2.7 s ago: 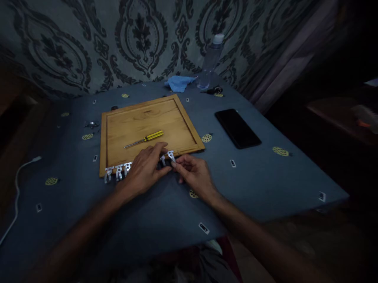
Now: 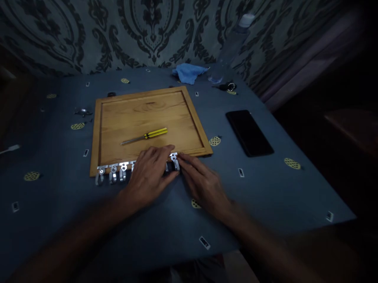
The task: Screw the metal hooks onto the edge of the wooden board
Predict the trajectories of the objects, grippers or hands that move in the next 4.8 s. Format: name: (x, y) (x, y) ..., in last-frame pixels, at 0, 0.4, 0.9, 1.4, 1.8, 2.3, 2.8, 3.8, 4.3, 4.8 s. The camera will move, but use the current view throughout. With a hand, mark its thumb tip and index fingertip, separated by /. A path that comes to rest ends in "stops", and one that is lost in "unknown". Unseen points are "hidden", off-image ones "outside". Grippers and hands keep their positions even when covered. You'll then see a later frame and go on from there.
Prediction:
left hand: (173, 167)/(175, 149) (174, 167)/(176, 149) (175, 169)/(176, 146) (175, 168)/(176, 146) (174, 168)/(175, 147) (175, 168)/(175, 148) (176, 168)/(175, 148) (174, 168)/(175, 148) (174, 168)/(175, 149) (168, 161)/(167, 141)
right hand: (185, 170)/(171, 156) (188, 172)/(170, 159) (188, 171)/(170, 162) (189, 171)/(171, 160) (192, 171)/(176, 159) (190, 171)/(175, 162) (190, 172)/(172, 161) (189, 172)/(170, 160) (192, 173)/(169, 159) (193, 172)/(170, 162)

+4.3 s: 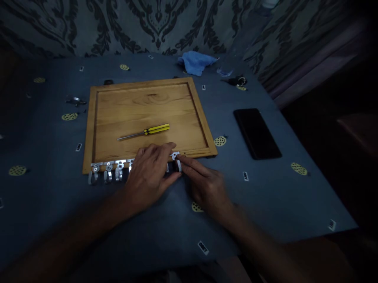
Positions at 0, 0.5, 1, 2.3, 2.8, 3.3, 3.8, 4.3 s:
metal hook rail: (135, 164) (136, 164) (139, 163) (144, 158) stops
left hand: (175, 169)/(177, 148) (170, 161)/(169, 139) (73, 128)/(70, 119) (66, 116)/(79, 111) (67, 115)/(79, 108) (66, 115)/(82, 111) (75, 117)/(86, 109) (62, 115)/(75, 112)
right hand: (194, 174)/(170, 159) (194, 173)/(170, 162) (194, 172)/(170, 163) (193, 166)/(175, 160) stops

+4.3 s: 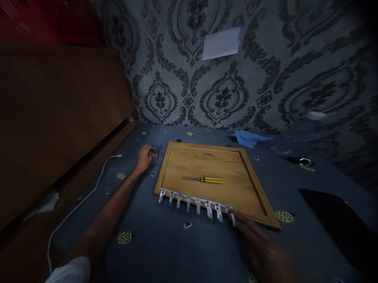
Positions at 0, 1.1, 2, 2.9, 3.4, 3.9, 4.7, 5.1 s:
left hand: (150, 152)/(156, 152) (150, 153)/(155, 152) (154, 158)/(155, 156) (156, 156)/(156, 160) unknown
right hand: (248, 237)/(225, 220) (249, 238)/(226, 219) (249, 238)/(224, 219) (250, 239)/(220, 212) (246, 245)/(219, 213) (246, 245)/(219, 213) (250, 243)/(221, 213) (249, 243)/(221, 213)

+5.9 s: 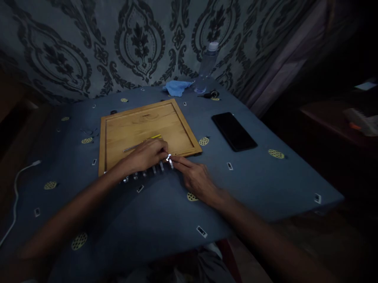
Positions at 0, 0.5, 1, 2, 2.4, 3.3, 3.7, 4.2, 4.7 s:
yellow and black screwdriver: (147, 140) (147, 140) (147, 140) (147, 140) (147, 139) (172, 144) (172, 145) (170, 146) (160, 146)
left hand: (165, 154)/(165, 157) (167, 163)/(165, 151) (169, 169)/(168, 148) (170, 169)/(166, 151) stops
right hand: (186, 172)/(166, 162) (186, 172)/(166, 163) (184, 170)/(166, 163) (165, 140)/(156, 133) (160, 139)/(158, 137) (179, 123)/(181, 125) (179, 125)/(179, 125) (176, 127)/(177, 128) (157, 134)/(160, 130)

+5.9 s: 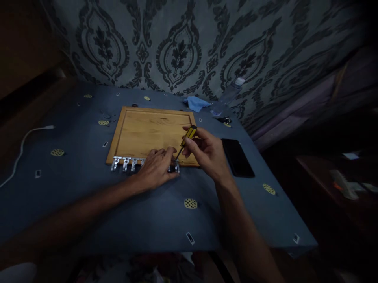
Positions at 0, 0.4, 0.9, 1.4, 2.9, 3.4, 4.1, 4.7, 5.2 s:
right hand: (180, 139)/(183, 135) (187, 133)/(194, 138) (187, 134)/(194, 140) (183, 137)/(191, 141) (179, 140)/(188, 142) (179, 140)/(185, 142) (181, 137)/(186, 141) (182, 136)/(190, 143) (179, 139)/(190, 143)

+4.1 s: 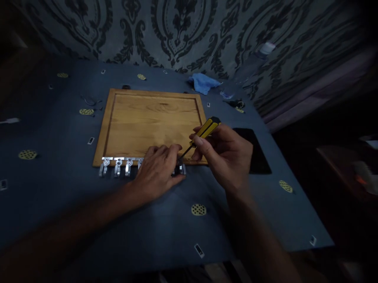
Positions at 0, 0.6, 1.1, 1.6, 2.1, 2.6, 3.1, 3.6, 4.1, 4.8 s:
yellow and black screwdriver: (198, 138) (202, 138) (201, 139) (202, 139) (200, 140) (202, 140) (202, 141) (209, 136) (204, 138) (213, 137)
right hand: (191, 135)/(196, 139) (194, 134)/(203, 141) (188, 138)/(202, 141) (190, 137)/(199, 139) (189, 140)/(197, 138) (190, 138)/(197, 139) (194, 136)/(201, 139) (200, 131)/(209, 139) (195, 133)/(199, 135) (208, 131)/(206, 135)

